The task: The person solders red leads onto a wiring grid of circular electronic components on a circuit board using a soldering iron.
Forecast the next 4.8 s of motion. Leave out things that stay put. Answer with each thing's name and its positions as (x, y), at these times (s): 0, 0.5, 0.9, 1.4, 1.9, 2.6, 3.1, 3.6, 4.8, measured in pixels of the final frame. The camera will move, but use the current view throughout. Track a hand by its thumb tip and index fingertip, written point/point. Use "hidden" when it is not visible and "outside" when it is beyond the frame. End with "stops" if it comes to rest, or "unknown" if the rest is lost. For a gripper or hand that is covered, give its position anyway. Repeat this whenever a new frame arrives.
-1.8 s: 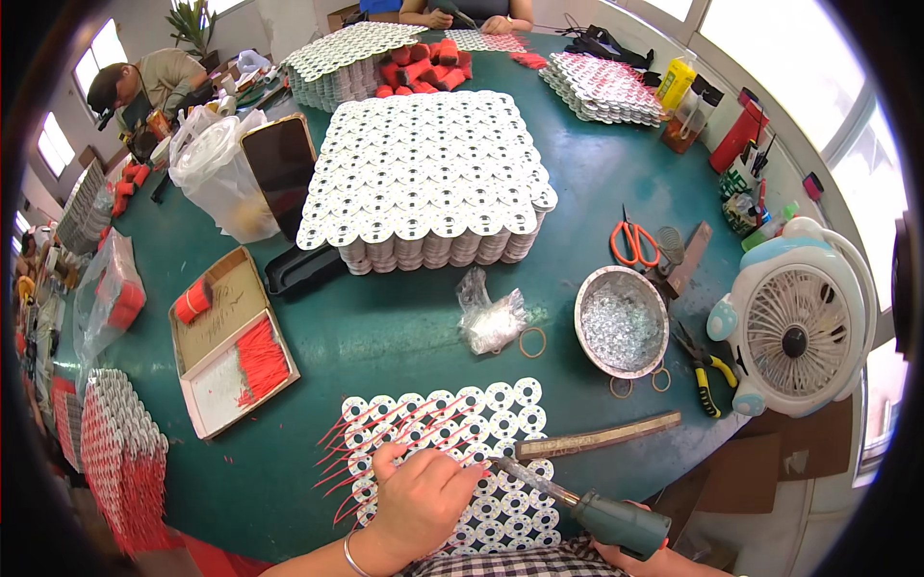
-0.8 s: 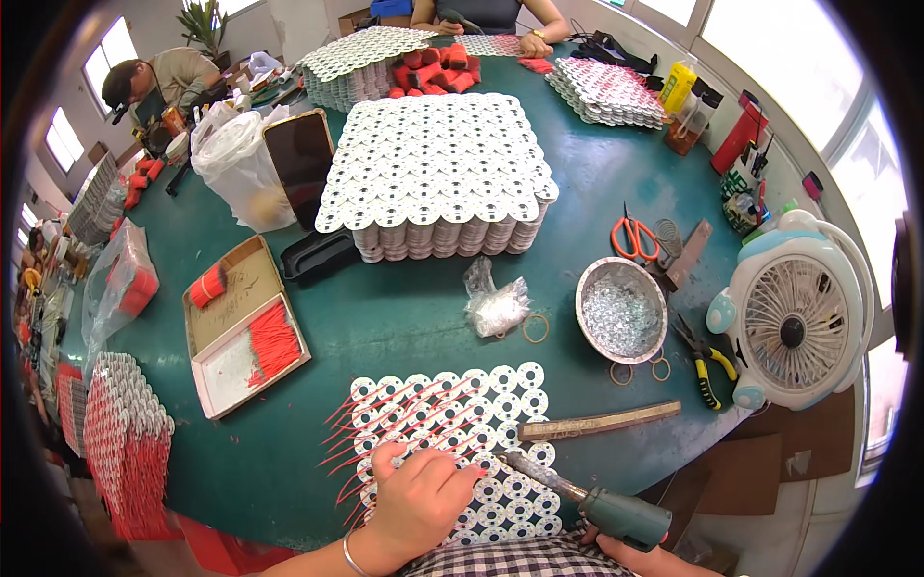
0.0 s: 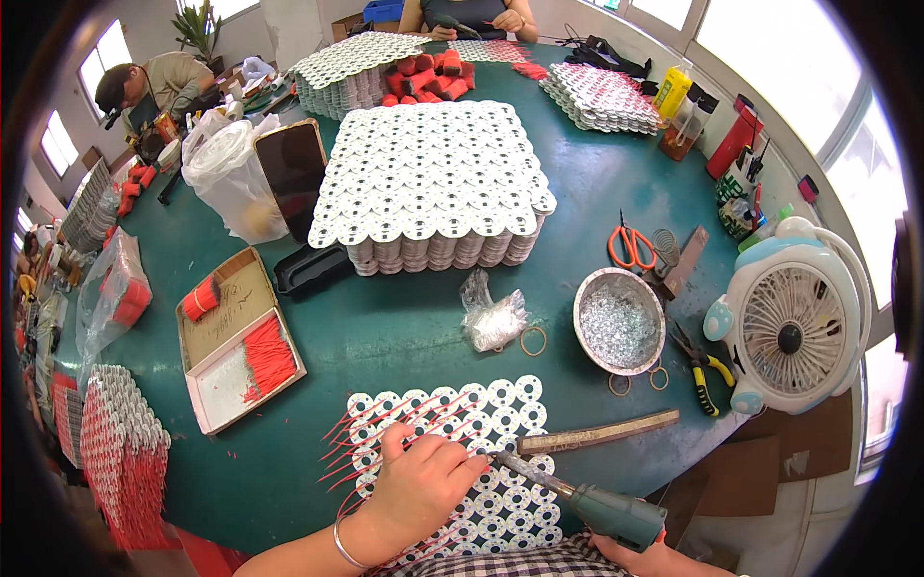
green soldering gun: (612, 515) (717, 452) (626, 527) (612, 528) (641, 522) (623, 533) (622, 528) (636, 524) (653, 514)
left hand: (469, 472)/(480, 467) (472, 470)/(479, 467) (470, 494)/(472, 490) (465, 495)/(474, 488) (463, 496)/(473, 487) (478, 500)/(483, 496) (476, 502)/(483, 494) (464, 514)/(472, 510) (465, 515)/(474, 512)
right hand: (589, 538)/(593, 507) (682, 474)/(685, 439) (608, 538)/(607, 512) (590, 544)/(587, 533) (600, 541)/(598, 520) (593, 548)/(595, 523) (597, 548)/(595, 528) (601, 547)/(599, 526) (614, 539)/(609, 512)

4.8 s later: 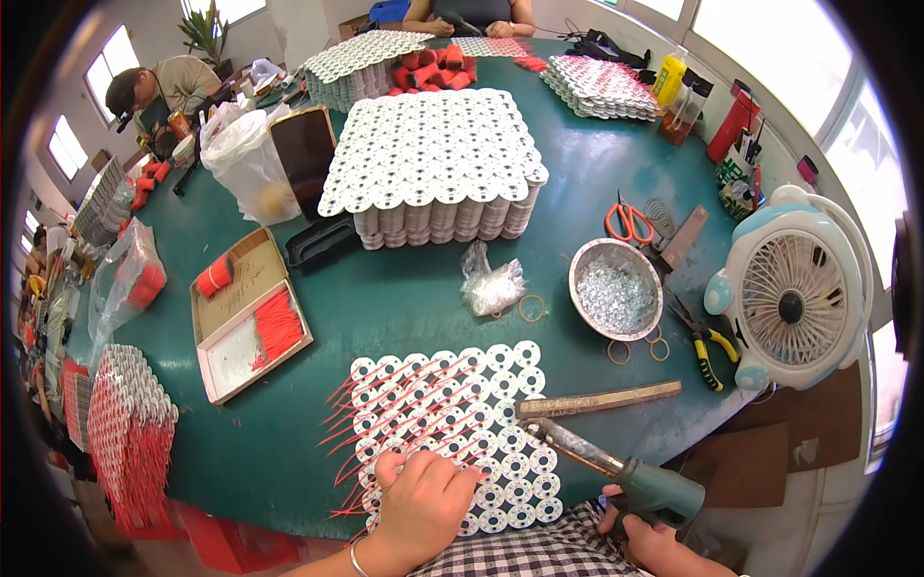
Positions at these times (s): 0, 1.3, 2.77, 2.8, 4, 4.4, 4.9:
green soldering gun: (657, 492) (627, 525) (627, 529) (627, 529) (652, 524) (631, 537) (637, 535)
left hand: (465, 486)/(473, 482) (478, 494)/(486, 489) (473, 506)/(478, 500) (473, 506)/(478, 501) (476, 515)/(484, 509) stops
right hand: (617, 517)/(612, 489) (605, 546)/(605, 525) (604, 551)/(604, 524) (603, 551)/(602, 525) (624, 551)/(619, 530) (610, 555)/(608, 536) (610, 556)/(607, 539)

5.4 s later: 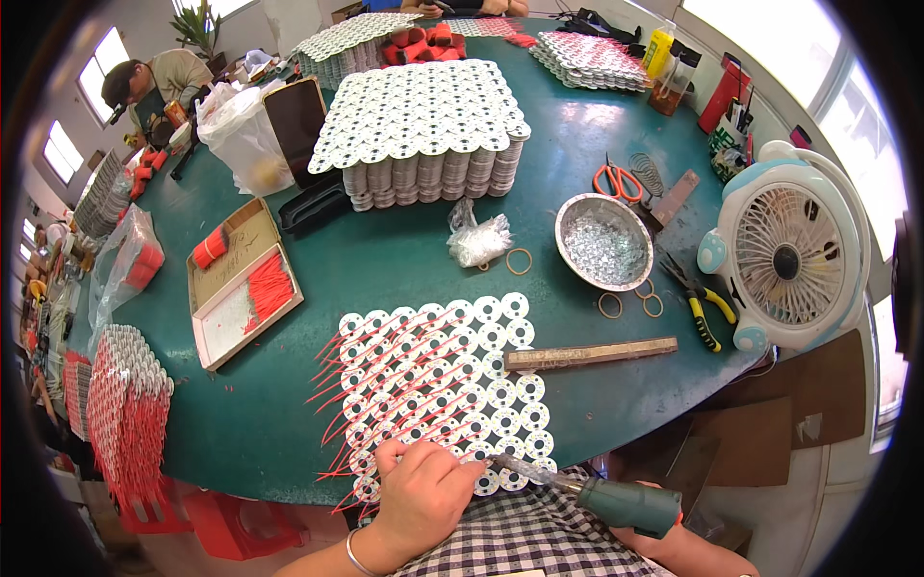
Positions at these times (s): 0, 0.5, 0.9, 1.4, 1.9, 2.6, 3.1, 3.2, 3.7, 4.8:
green soldering gun: (625, 505) (657, 498) (633, 508) (624, 515) (656, 505) (630, 519) (676, 484) (683, 468) (707, 427) (708, 389)
left hand: (472, 477)/(477, 471) (433, 495)/(440, 491) (460, 496)/(471, 487) (462, 493)/(471, 486) (465, 493)/(472, 487) (471, 502)/(481, 494) (470, 499)/(479, 492) (467, 499)/(477, 491) (443, 374)/(439, 367) (438, 434)/(437, 430)
right hand: (604, 526)/(603, 505) (626, 528)/(618, 503) (611, 534)/(608, 508) (601, 536)/(599, 516) (629, 529)/(619, 504) (610, 538)/(606, 525) (637, 518)/(631, 486) (646, 505)/(640, 468) (675, 447)/(665, 414) (684, 426)/(676, 386)

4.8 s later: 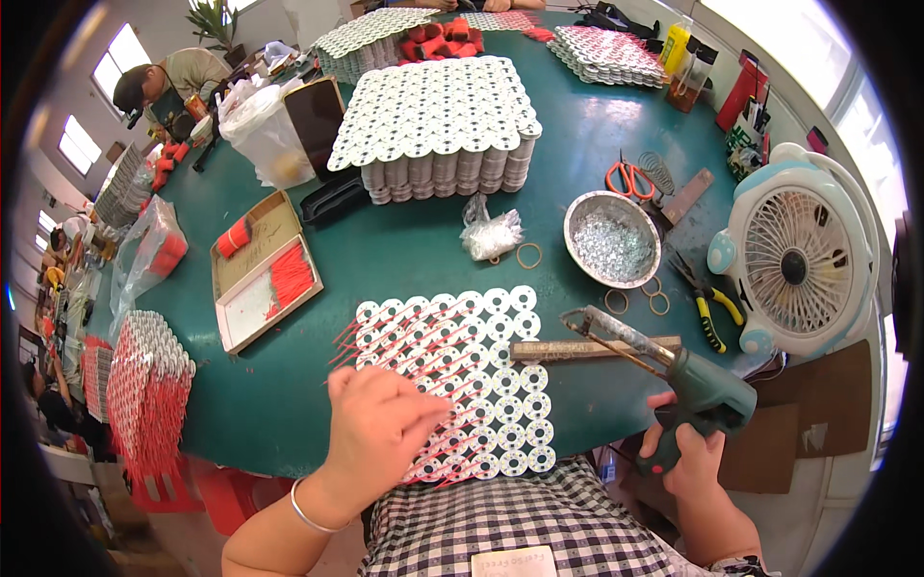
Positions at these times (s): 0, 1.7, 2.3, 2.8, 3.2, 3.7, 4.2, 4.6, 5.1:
green soldering gun: (706, 389) (623, 367) (651, 360) (649, 366) (681, 345) (671, 355) (663, 357) stops
bunch of red wire leads: hidden hidden hidden hidden hidden hidden (300, 270) (300, 267) (260, 257)
right hand: (679, 426)/(674, 385) (607, 397)/(601, 358) (617, 396)/(617, 350) (635, 398)/(628, 361) (652, 382)/(643, 362) (646, 393)/(638, 365) (641, 394)/(632, 369) (641, 388)/(629, 370) (641, 386)/(627, 372)

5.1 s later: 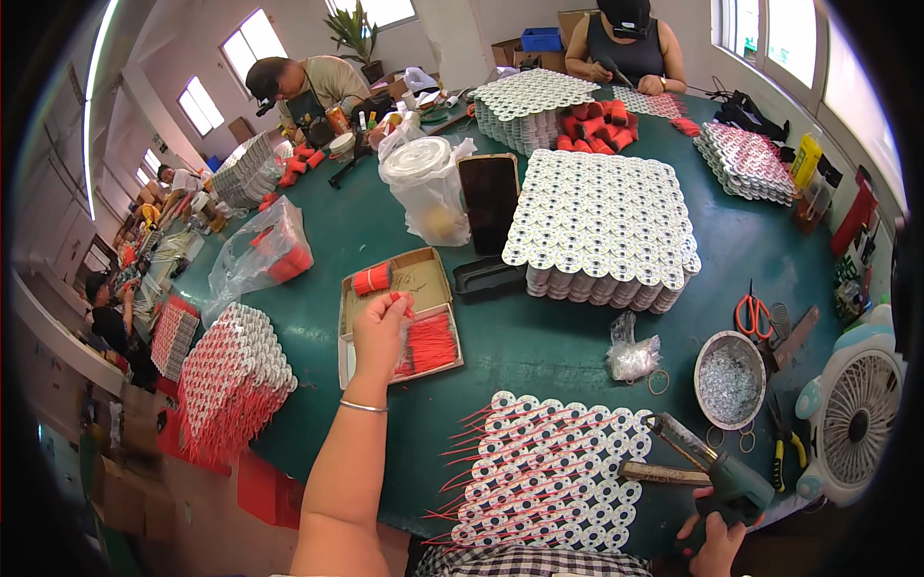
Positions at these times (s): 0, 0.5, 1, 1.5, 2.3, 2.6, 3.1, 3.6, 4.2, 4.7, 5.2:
green soldering gun: (738, 483) (739, 480) (745, 480) (697, 471) (762, 475) (725, 502) (701, 508) (693, 512) (722, 509) (702, 511) (703, 516)
bunch of red wire leads: (403, 304) (434, 362) (482, 413) (618, 501) (597, 426) (613, 435) (611, 436) (612, 434) (606, 447) stops
left hand: (404, 301)/(410, 300) (424, 364)/(432, 351) (484, 421)/(489, 412) (617, 509)/(623, 509) (588, 429)/(601, 427) (595, 441)/(608, 435) (599, 446)/(607, 442) (601, 444)/(609, 438) (589, 454)/(600, 447) (585, 463)/(597, 455) (586, 461)/(594, 453)
right hand: (709, 509)/(703, 494) (717, 507)/(719, 481) (723, 506)/(718, 479) (676, 506)/(657, 466) (744, 503)/(736, 468) (706, 527)/(708, 491) (684, 527)/(693, 497) (674, 534)/(688, 503) (705, 533)/(710, 496) (684, 534)/(685, 507) (684, 535)/(689, 511)

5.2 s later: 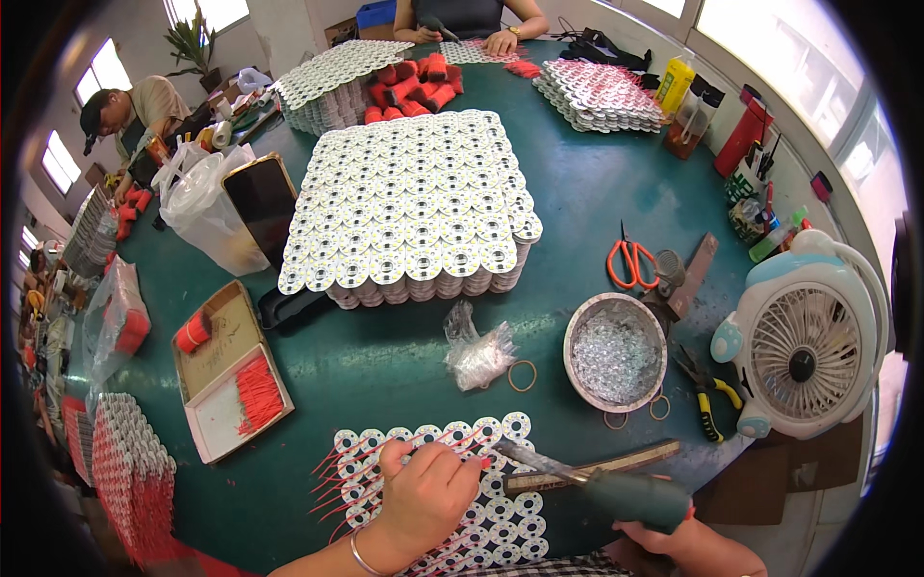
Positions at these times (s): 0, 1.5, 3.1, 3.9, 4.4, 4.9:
green soldering gun: (634, 496) (638, 497) (661, 539) (621, 544) (633, 552) (623, 548)
bunch of red wire leads: (482, 462) (490, 467) (503, 509) (489, 488) stops
left hand: (470, 477)/(474, 470) (481, 476)/(486, 474) (490, 517)/(498, 511) (475, 501)/(484, 494) (476, 499)/(485, 493) (486, 499)/(487, 499)
right hand: (619, 521)/(614, 494) (622, 527)/(622, 493) (615, 561)/(615, 536) (591, 564)/(602, 536) (596, 564)/(611, 531) (588, 569)/(605, 532)

